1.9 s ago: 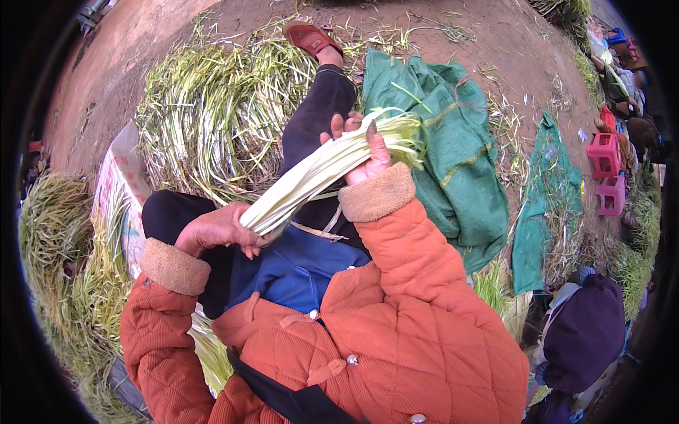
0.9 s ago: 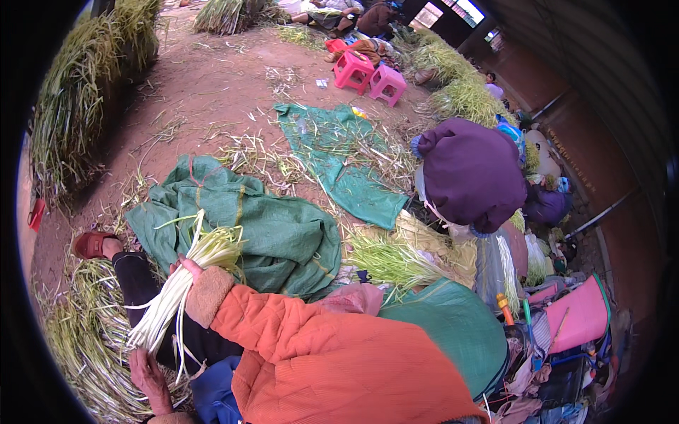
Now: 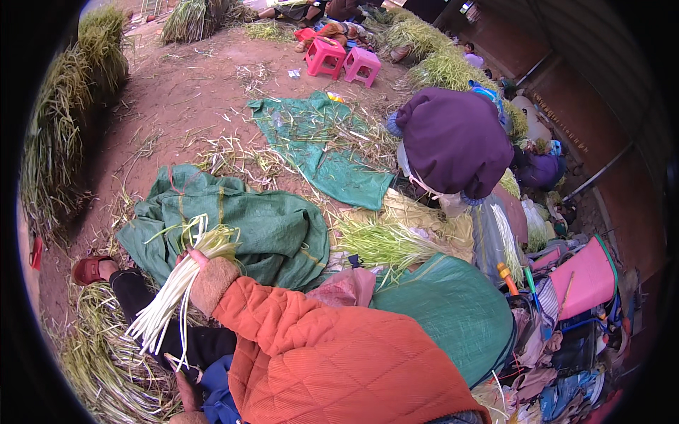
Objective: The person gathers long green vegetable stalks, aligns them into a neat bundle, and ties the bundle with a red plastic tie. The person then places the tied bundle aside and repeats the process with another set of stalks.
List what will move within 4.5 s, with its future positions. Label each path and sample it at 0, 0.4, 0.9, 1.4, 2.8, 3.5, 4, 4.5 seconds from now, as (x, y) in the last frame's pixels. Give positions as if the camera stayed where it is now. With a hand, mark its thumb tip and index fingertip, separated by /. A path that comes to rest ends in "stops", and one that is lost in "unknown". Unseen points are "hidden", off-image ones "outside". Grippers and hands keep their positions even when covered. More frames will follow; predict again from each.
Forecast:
bundle of pale green-white stalks: (180, 280) (185, 282) (191, 283) (189, 283) (192, 284) stops
left hand: (185, 369)/(176, 361) (187, 373)/(181, 365) (194, 374)/(189, 372) (192, 375)/(192, 373) (189, 372)/(186, 364) (192, 376)/(194, 372) stops
right hand: (191, 246)/(188, 252) (195, 249)/(193, 255) (204, 251)/(198, 253) (202, 256)/(195, 254) (208, 261)/(199, 254) (210, 256)/(207, 257) (206, 257)/(200, 259) (207, 259)/(200, 260)

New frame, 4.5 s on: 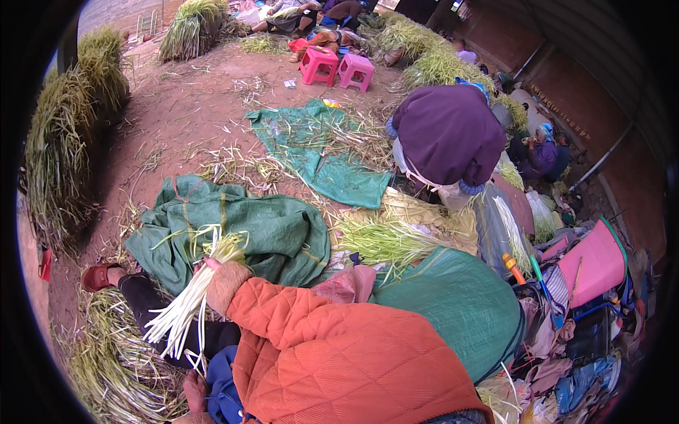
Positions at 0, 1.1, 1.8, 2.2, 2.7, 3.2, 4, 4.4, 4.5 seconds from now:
bundle of pale green-white stalks: (195, 288) (199, 290) (199, 291) (200, 289) (197, 289) (195, 290) (197, 294) (176, 290) (165, 297)
left hand: (197, 375)/(199, 371) (198, 375)/(199, 372) (198, 375)/(199, 371) (197, 374)/(196, 370) (194, 375)/(195, 372) (195, 379)/(194, 377) (198, 379)/(197, 378) (87, 355)/(95, 344) (75, 324)/(91, 311)
right hand: (210, 259)/(203, 260) (211, 263)/(204, 265) (214, 262)/(206, 262) (212, 260)/(203, 262) (210, 263)/(202, 263) (209, 261)/(203, 261) (210, 260)/(206, 264) (185, 237)/(178, 248) (167, 238)/(161, 251)

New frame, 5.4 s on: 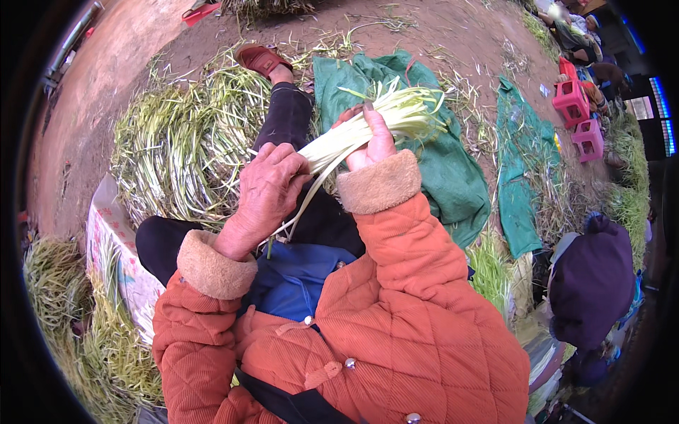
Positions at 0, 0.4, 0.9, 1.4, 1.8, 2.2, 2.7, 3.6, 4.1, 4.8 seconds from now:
bundle of pale green-white stalks: (342, 139) (335, 163) (345, 162) (341, 172) (340, 176) (343, 172) (348, 170) (277, 159) (264, 217) (254, 232)
left hand: (307, 181)/(301, 173) (136, 153)/(141, 126) (241, 184)/(246, 175) (274, 190)/(274, 186) (255, 184)/(255, 185) (252, 216)/(252, 215) (172, 197)/(173, 179) (204, 254)/(201, 247) (220, 305)/(218, 299) (241, 310)/(242, 307)
right hand: (369, 102)/(360, 109) (383, 123)/(370, 126) (403, 119)/(385, 120) (395, 126)/(381, 130) (397, 132)/(383, 136) (404, 131)/(389, 136) (410, 131)/(394, 135) (378, 107)/(369, 104) (347, 159)/(351, 142) (326, 192)/(329, 186)

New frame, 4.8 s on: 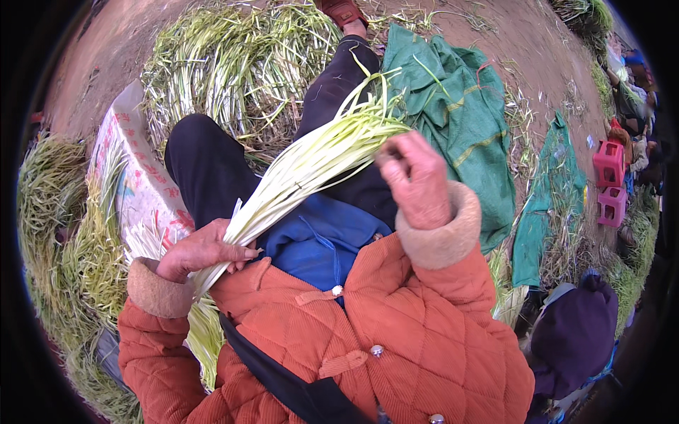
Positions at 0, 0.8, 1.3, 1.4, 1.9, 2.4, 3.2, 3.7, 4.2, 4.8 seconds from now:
bundle of pale green-white stalks: (292, 175) (293, 175) (297, 172) (297, 173) (295, 172) (296, 172) (285, 183) (277, 180) (278, 181) (301, 97)
left hand: (252, 257)/(252, 254) (236, 256)/(232, 242) (231, 262)/(231, 249) (231, 261)/(230, 249) (224, 268)/(223, 257) (216, 270)/(216, 251) (195, 261)/(190, 250) (200, 256)/(199, 249) (197, 261)/(198, 251) (210, 215)/(225, 184)
right hand: (387, 158)/(392, 152) (357, 133)/(349, 121) (431, 130)/(427, 109) (390, 140)/(378, 122) (415, 139)/(415, 119) (416, 151)/(426, 118) (376, 152)/(377, 145) (375, 150)/(377, 138) (406, 167)/(410, 160) (380, 159)/(340, 111)

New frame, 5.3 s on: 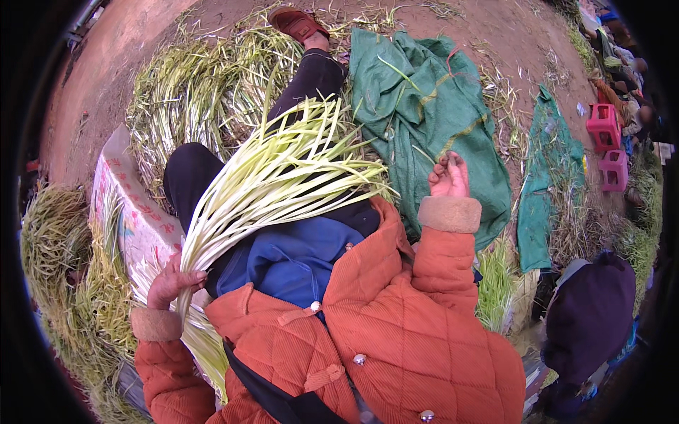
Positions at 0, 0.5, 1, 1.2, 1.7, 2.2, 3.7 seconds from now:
bundle of pale green-white stalks: (255, 191) (264, 195) (270, 209) (271, 202) (269, 204) (274, 203) (257, 199)
left hand: (204, 276)/(202, 269) (213, 280)/(215, 261) (220, 289)/(222, 261) (222, 286)/(224, 258) (222, 285)/(225, 260) (223, 288)/(226, 263) (211, 281)/(211, 262)
right hand: (451, 155)/(448, 152) (370, 136)/(367, 130) (343, 190)/(322, 184) (341, 147)/(332, 136) (307, 132)/(305, 124) (408, 111)/(405, 91) (328, 139)/(326, 131)

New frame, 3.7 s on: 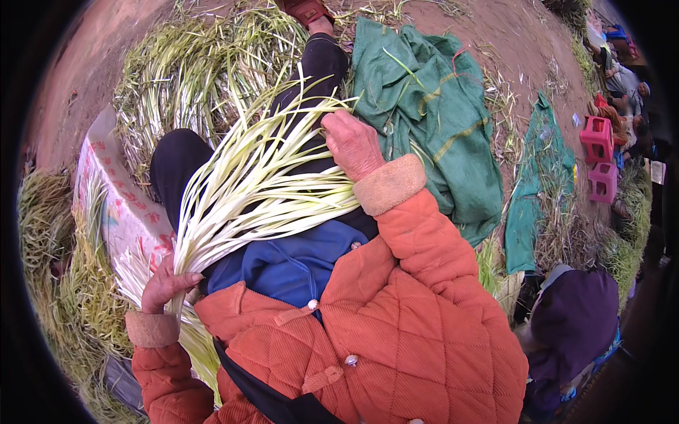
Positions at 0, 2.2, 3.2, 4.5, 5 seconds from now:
bundle of pale green-white stalks: (249, 191) (252, 193) (230, 185) (229, 176) (242, 172)
left hand: (200, 278)/(199, 257) (201, 277)/(204, 255) (191, 270)/(191, 239) (179, 262)/(184, 227) (193, 255)/(192, 228)
right hand: (329, 131)/(328, 123) (360, 113)/(360, 108) (343, 166)/(329, 144) (398, 102)/(399, 85) (408, 189)/(405, 173)

